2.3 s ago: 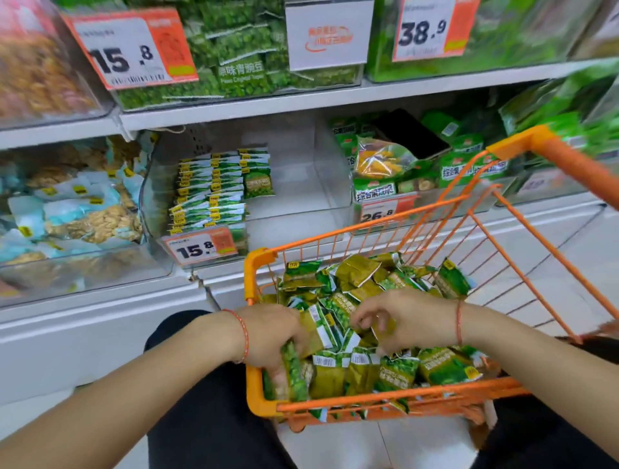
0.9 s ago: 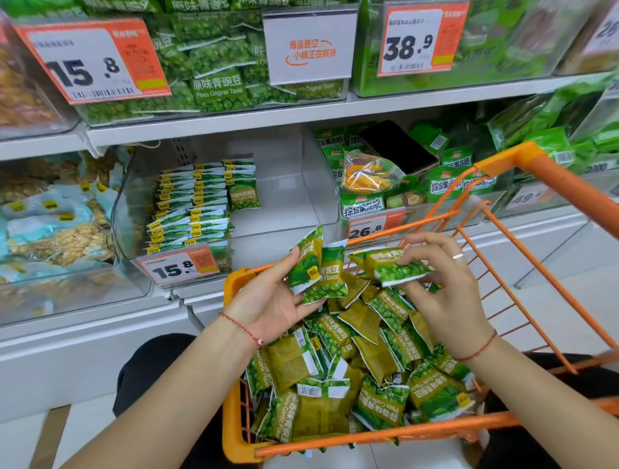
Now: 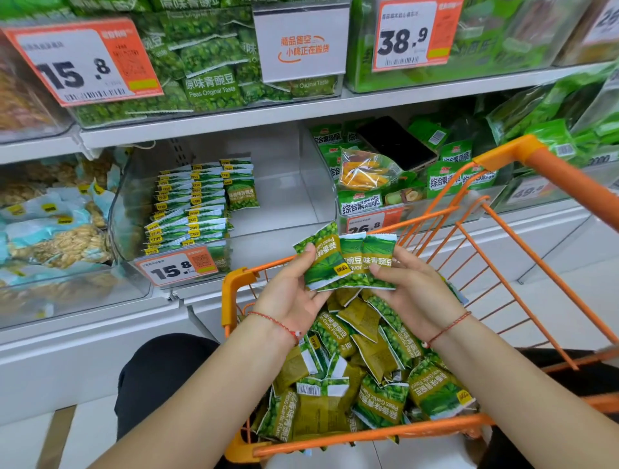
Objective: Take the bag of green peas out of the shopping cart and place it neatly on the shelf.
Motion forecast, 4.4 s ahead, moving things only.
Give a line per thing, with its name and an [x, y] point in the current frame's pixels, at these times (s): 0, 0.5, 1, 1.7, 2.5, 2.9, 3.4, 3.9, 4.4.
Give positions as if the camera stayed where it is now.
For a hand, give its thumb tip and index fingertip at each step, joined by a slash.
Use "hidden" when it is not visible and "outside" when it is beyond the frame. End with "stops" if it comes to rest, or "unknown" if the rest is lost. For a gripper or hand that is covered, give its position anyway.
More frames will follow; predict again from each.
bunch of green pea packets: [343, 259] [343, 264] [344, 267] [358, 283] [303, 240] [234, 208] [241, 205] stops
left hand: [320, 245]/[330, 248] [313, 246]/[318, 248] [339, 261]/[329, 240] [369, 262]/[359, 241] [306, 241]/[300, 230] [237, 211]/[226, 201] [195, 217]/[187, 212] [196, 221]/[193, 225] [193, 222]/[195, 228]
right hand: [365, 270]/[366, 254] [366, 260]/[367, 250] [360, 269]/[369, 260] [366, 251]/[349, 253] [295, 242]/[305, 230] [237, 214]/[242, 212] [224, 204]/[248, 199] [239, 202]/[258, 186] [238, 208]/[244, 194]

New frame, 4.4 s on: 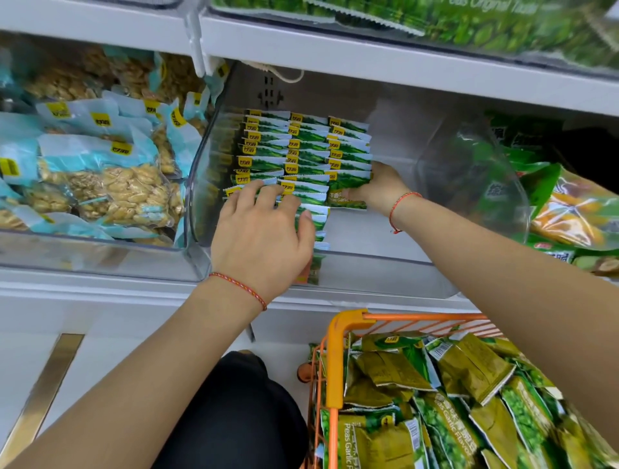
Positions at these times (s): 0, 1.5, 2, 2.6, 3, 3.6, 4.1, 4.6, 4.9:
bunch of green pea packets: hidden hidden hidden hidden [547, 389] [555, 420] [540, 393] [545, 365] [553, 395]
left hand: [300, 210]/[288, 211] [297, 215]/[290, 219] [309, 209]/[303, 194] [413, 369]/[405, 323] [410, 345]/[399, 325] [496, 359]/[502, 379] [504, 331]/[512, 350] [503, 283]/[517, 297] [533, 340]/[541, 348]
right hand: [336, 191]/[346, 173] [392, 123]/[350, 130] [436, 179]/[418, 192] [524, 373]/[473, 326] [542, 360]/[546, 376] [571, 355]/[572, 368] [543, 398]/[503, 352] [554, 378]/[529, 336] [560, 371]/[514, 337]

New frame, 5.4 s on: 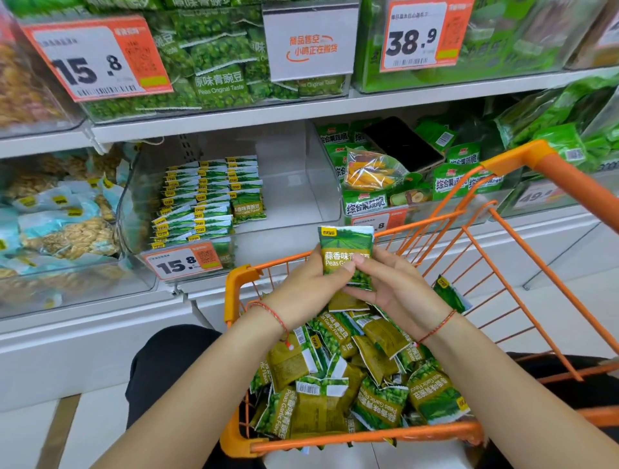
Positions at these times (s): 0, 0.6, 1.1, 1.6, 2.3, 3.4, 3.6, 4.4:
bunch of green pea packets: [346, 253] [256, 213] [244, 215] [248, 214] [242, 215] [246, 219] stops
left hand: [364, 263]/[351, 247] [256, 233]/[252, 198] [206, 211]/[190, 198] [204, 212]/[195, 202] [199, 212]/[197, 214] [220, 220]/[229, 208] [299, 298]/[302, 284] [309, 360]/[311, 322]
right hand: [352, 259]/[339, 245] [258, 223]/[257, 214] [248, 224]/[252, 218] [252, 223]/[259, 217] [235, 224]/[251, 217] [306, 218]/[308, 225] [343, 290]/[345, 289] [338, 315]/[329, 307]

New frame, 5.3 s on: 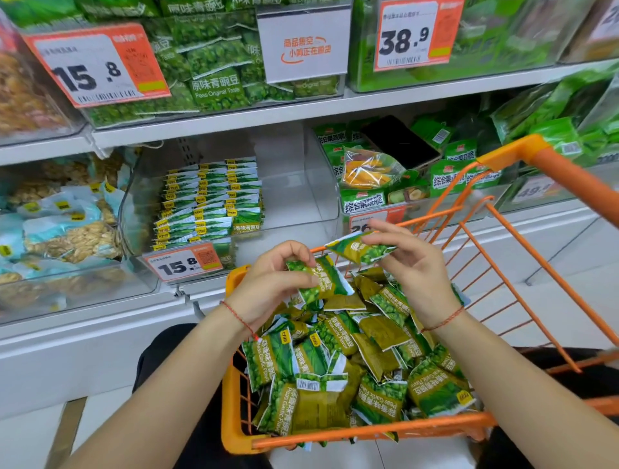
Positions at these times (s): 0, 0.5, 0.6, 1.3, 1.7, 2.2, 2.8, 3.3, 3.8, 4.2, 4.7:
bunch of green pea packets: [339, 264] [339, 264] [338, 266] [355, 250] [365, 254] [404, 242] [368, 258] [357, 255] [356, 255] [316, 254] [245, 195]
left hand: [323, 286]/[313, 263] [315, 274]/[323, 248] [318, 270]/[324, 253] [345, 271]/[346, 245] [366, 249]/[366, 239] [374, 302]/[382, 294] [346, 245]/[352, 247] [340, 235]/[339, 232] [337, 234]/[333, 233] [303, 232]/[301, 230] [200, 217]/[190, 210]
right hand: [380, 261]/[359, 240] [377, 258]/[356, 231] [373, 259]/[350, 237] [367, 254]/[366, 241] [362, 255]/[354, 250] [402, 233]/[398, 232] [378, 245]/[383, 233] [367, 253]/[361, 237] [355, 259]/[357, 236] [314, 264]/[321, 239] [251, 199]/[257, 182]

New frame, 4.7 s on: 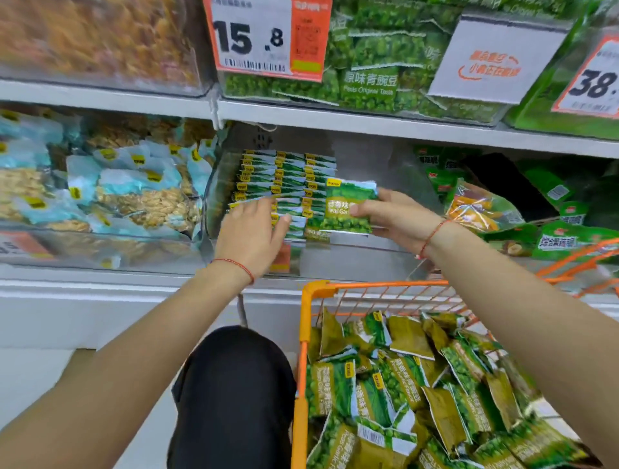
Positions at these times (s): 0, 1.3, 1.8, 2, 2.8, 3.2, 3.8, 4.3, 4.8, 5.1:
bunch of green pea packets: [348, 207] [317, 233] [325, 249] stops
bunch of green pea packets: hidden hidden hidden hidden [395, 330] [411, 314] [421, 320] [427, 328] [385, 275] [380, 211]
left hand: [285, 214]/[271, 201] [278, 212]/[271, 200] [277, 212]/[272, 199] [313, 228]/[318, 213] [381, 311]/[375, 295] [385, 287]/[391, 283] [420, 324]/[420, 306] [429, 326]/[435, 288] [388, 264]/[362, 278] [324, 224]/[325, 213]
right hand: [346, 210]/[351, 191] [317, 238]/[333, 207] [338, 230]/[348, 208] [394, 227]/[383, 223] [430, 347]/[408, 307] [452, 305]/[462, 331] [438, 311]/[426, 311] [423, 332]/[413, 305] [376, 288]/[372, 263] [368, 221]/[378, 209]

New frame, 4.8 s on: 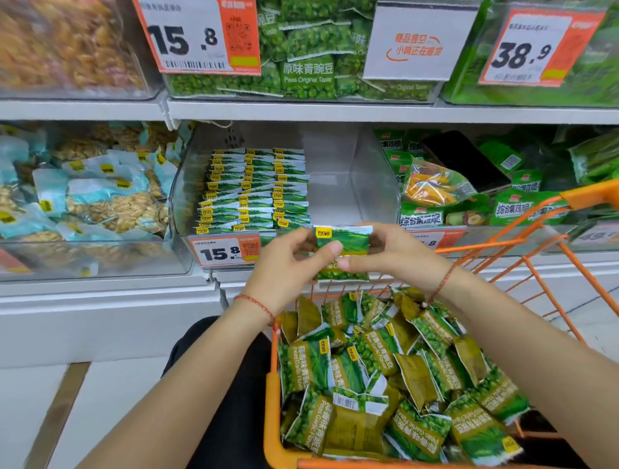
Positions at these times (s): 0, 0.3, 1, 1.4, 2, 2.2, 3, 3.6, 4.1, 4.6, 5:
bunch of green pea packets: [342, 251] [336, 193] [311, 227] [305, 236] [294, 240] [291, 242] stops
left hand: [343, 240]/[323, 257] [291, 213]/[292, 202] [293, 227]/[283, 205] [277, 179]/[274, 173] [275, 201]/[277, 203] [277, 199]/[278, 202] [272, 210]/[270, 187] [269, 209]/[270, 187] [270, 209]/[271, 187] [270, 212]/[269, 187] [280, 211]/[267, 189]
right hand: [335, 264]/[333, 243] [327, 204]/[336, 192] [315, 234]/[310, 222] [305, 246]/[307, 226] [306, 236]/[302, 230] [300, 241]/[301, 233] [297, 185]/[306, 225] [308, 156]/[294, 183] [296, 145]/[292, 170] [316, 142]/[307, 162] [317, 166]/[310, 181]

